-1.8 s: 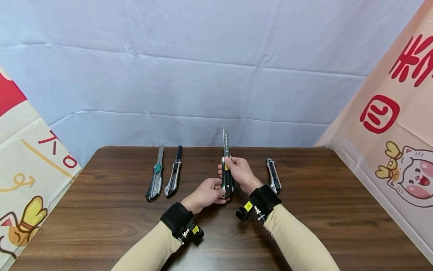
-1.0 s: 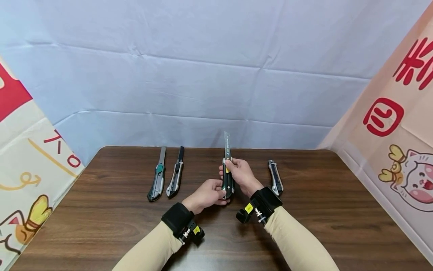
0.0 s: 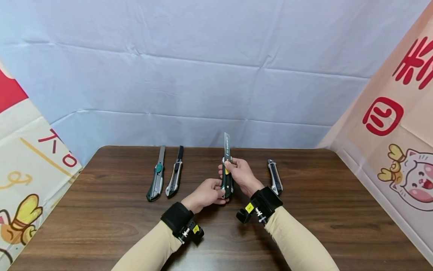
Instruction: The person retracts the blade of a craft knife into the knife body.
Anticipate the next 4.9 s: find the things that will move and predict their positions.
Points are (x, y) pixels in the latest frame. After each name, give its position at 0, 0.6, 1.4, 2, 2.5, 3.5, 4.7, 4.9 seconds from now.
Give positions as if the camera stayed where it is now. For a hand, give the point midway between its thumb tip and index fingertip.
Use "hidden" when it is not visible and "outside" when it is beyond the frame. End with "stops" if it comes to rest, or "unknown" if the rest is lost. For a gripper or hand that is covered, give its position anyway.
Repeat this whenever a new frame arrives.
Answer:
black craft knife with yellow slider: (227, 173) (228, 173) (228, 167) (227, 166) (226, 168) (225, 168) (225, 165) (226, 163)

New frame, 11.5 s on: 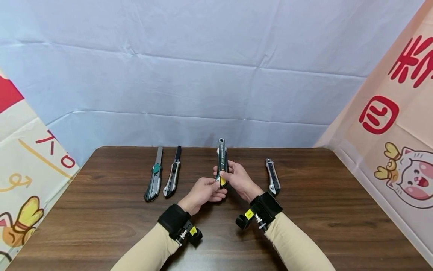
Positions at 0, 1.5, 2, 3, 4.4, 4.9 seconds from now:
black craft knife with yellow slider: (222, 163) (248, 168) (257, 173) (255, 177) stops
left hand: (226, 184) (253, 190) (262, 193) (248, 187) (188, 168) (180, 171)
right hand: (224, 167) (253, 171) (263, 175) (262, 179) (224, 173) (211, 173)

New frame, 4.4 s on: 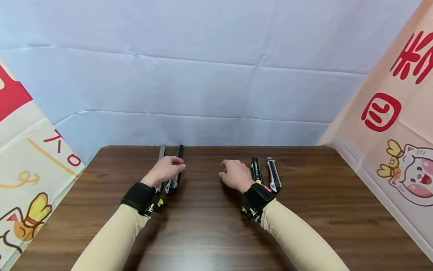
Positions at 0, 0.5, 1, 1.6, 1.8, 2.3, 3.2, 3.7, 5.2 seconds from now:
silver craft knife with dark blade: (176, 178) (175, 173) (176, 173) (179, 172) (180, 170) (191, 169) (217, 172) (219, 175) (223, 177)
left hand: (189, 164) (182, 168) (184, 176) (183, 177) (185, 175) (199, 168) (226, 172) (227, 171) (227, 186)
right hand: (225, 170) (212, 170) (211, 172) (214, 172) (215, 171) (217, 170) (223, 166) (225, 165) (225, 160)

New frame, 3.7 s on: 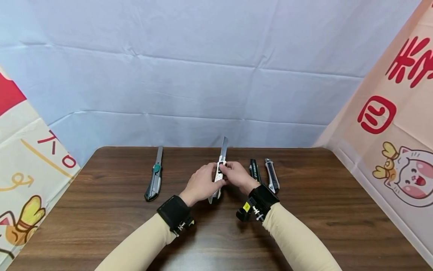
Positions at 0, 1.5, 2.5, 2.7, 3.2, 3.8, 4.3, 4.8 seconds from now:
left hand: (226, 173) (226, 188) (226, 190) (226, 190) (225, 189) stops

